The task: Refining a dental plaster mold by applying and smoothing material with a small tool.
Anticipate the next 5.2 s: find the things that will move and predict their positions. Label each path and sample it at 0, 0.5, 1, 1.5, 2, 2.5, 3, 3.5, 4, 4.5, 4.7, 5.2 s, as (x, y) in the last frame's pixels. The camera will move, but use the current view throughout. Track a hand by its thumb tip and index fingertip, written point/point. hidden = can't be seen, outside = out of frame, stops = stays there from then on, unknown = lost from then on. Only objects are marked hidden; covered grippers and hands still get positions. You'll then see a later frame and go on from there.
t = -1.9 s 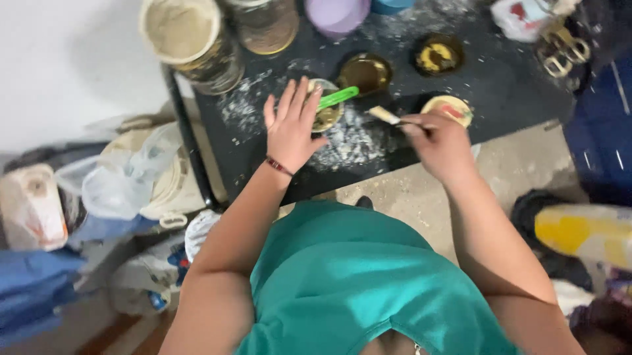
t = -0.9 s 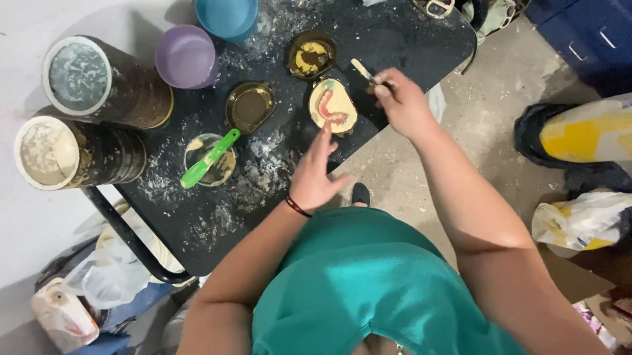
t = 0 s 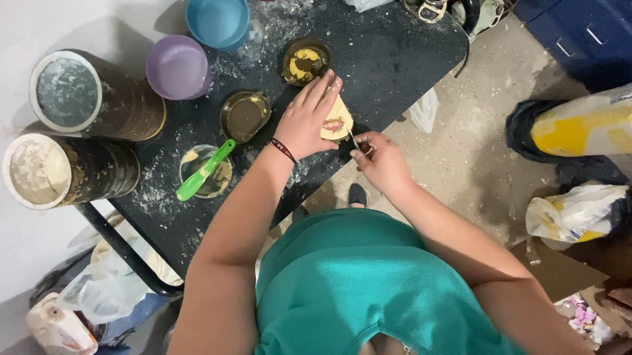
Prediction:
small metal plaster spatula: (358, 149) (372, 123) (375, 128) (378, 137) (383, 130) (372, 135) (376, 138) (382, 128) (380, 131) (383, 119) (377, 116) (378, 103)
left hand: (333, 149)/(339, 81) (335, 150)/(334, 82) (332, 156)/(321, 97) (331, 154)/(313, 96) (328, 171)/(301, 120) (326, 187)/(306, 144) (325, 195)/(310, 154) (325, 196)/(309, 156) (329, 194)/(311, 154) (334, 166)/(297, 120) (357, 152)/(310, 102) (349, 149)/(309, 99)
right hand: (357, 151)/(359, 140) (375, 127)/(371, 120) (378, 131)/(374, 123) (378, 141)/(376, 131) (372, 134)/(367, 129) (369, 138)/(361, 134) (372, 139)/(364, 134) (376, 130)/(371, 126) (374, 132)/(367, 130) (377, 123)/(375, 122) (374, 121)/(372, 118) (373, 110)/(370, 109)

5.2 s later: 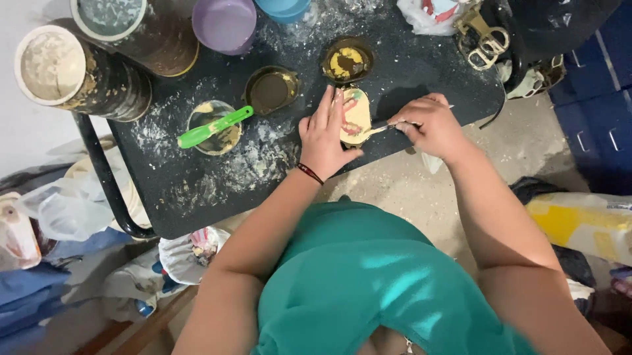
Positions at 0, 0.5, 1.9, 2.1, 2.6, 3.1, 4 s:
small metal plaster spatula: (403, 120) (389, 128) (388, 120) (387, 122) (259, 129) (226, 147) (382, 118)
left hand: (359, 155)/(340, 92) (343, 156)/(352, 88) (325, 170)/(308, 128) (326, 177)/(311, 139) (227, 165)/(192, 124) (227, 154)/(186, 104) (324, 175)/(320, 165)
right hand: (395, 125)/(393, 123) (382, 131)/(379, 132) (381, 125)/(378, 126) (381, 127)/(379, 126) (255, 132)/(253, 133) (239, 149)/(236, 154) (374, 124)/(371, 124)

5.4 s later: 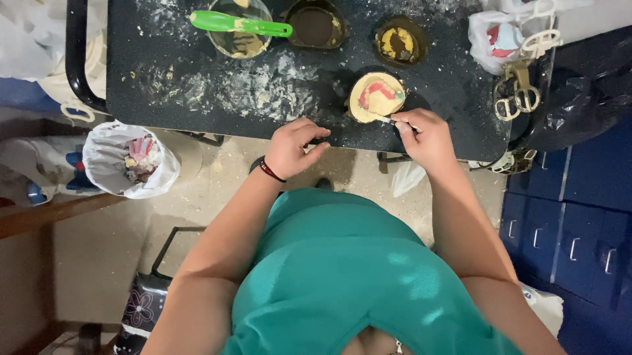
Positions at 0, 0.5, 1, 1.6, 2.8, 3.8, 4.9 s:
small metal plaster spatula: (403, 123) (405, 123) (401, 129) (402, 127) (406, 121) (404, 129) (283, 51)
left hand: (326, 141)/(327, 132) (327, 143)/(327, 135) (327, 142)/(328, 135) (326, 142)/(328, 135) (328, 141)/(329, 134) (327, 144)/(329, 136) (269, 55)/outside
right hand: (400, 121)/(393, 120) (403, 121)/(396, 118) (400, 126)/(393, 124) (401, 122)/(393, 121) (406, 118)/(400, 116) (407, 131)/(402, 125) (264, 36)/(275, 55)

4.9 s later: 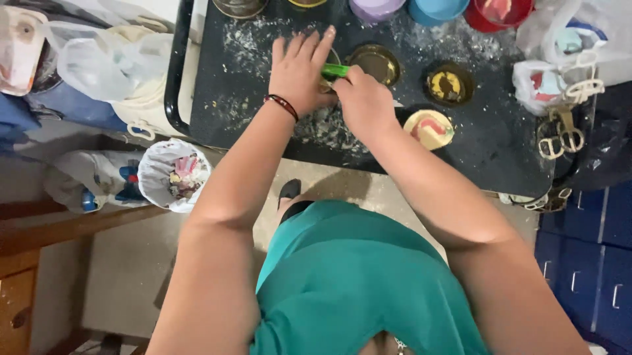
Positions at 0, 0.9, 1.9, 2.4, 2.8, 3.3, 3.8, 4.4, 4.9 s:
small metal plaster spatula: (355, 92) (394, 91) (479, 115) (471, 140) (476, 160) (480, 158) (479, 158) (478, 161) (459, 181)
plaster dental mold with pink denture: (429, 130) (429, 130) (428, 132) (426, 133) (429, 135) (437, 140) stops
left hand: (335, 94)/(332, 29) (339, 92)/(332, 31) (419, 187)/(427, 139) (400, 152)/(446, 95) (402, 153)/(444, 95) (418, 164)/(441, 106) (413, 163)/(434, 108) (420, 166)/(435, 116) (406, 167)/(423, 119)
right hand: (341, 79)/(348, 95) (406, 105)/(389, 88) (481, 112)/(469, 121) (467, 141)/(462, 134) (471, 159)/(467, 154) (473, 159)/(470, 153) (472, 158)/(470, 153) (473, 160)/(471, 155) (452, 180)/(450, 174)

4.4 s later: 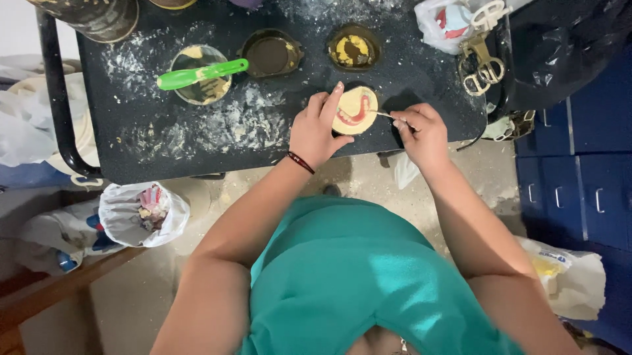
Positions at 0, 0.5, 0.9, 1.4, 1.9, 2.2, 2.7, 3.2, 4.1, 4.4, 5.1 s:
small metal plaster spatula: (400, 118) (385, 145) (263, 92) (249, 85) (381, 48) (425, 89) stops
left hand: (349, 138)/(340, 85) (335, 145)/(327, 93) (236, 111)/(186, 31) (238, 89)/(189, 25) (241, 94)/(195, 28) (313, 137)/(302, 85) (350, 150)/(325, 89) (357, 164)/(333, 117) (196, 100)/(197, 77) (200, 99)/(207, 88) (203, 84)/(214, 82)
right hand: (396, 118)/(392, 114) (379, 146)/(374, 140) (267, 101)/(253, 91) (251, 90)/(242, 85) (376, 46)/(372, 44) (419, 95)/(423, 84) (415, 91)/(434, 63) (411, 93)/(427, 68) (416, 90)/(433, 65) (415, 92)/(432, 66) (412, 99)/(416, 73)

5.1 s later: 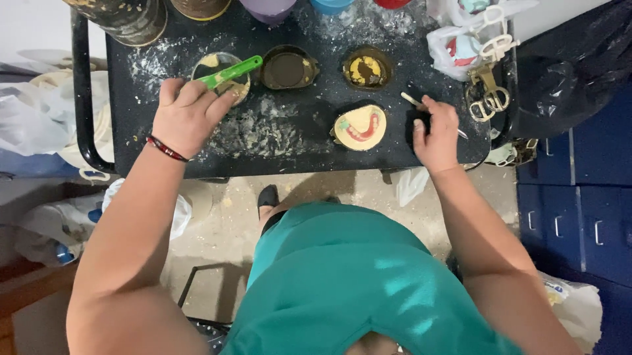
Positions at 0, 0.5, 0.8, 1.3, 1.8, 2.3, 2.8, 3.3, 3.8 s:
left hand: (222, 93)/(233, 92) (282, 148)/(281, 133) (288, 162)/(285, 142) (293, 162)/(288, 143) (301, 161)/(299, 141) (294, 166)/(295, 145) (222, 116)/(195, 47) (237, 101)/(218, 30) (242, 103)/(218, 32)
right hand: (418, 121)/(424, 97) (373, 113)/(353, 68) (372, 115)/(339, 83) (402, 112)/(370, 78) (411, 142)/(403, 97) (382, 176)/(394, 132) (299, 150)/(280, 122) (243, 116)/(224, 97) (255, 136)/(246, 106)

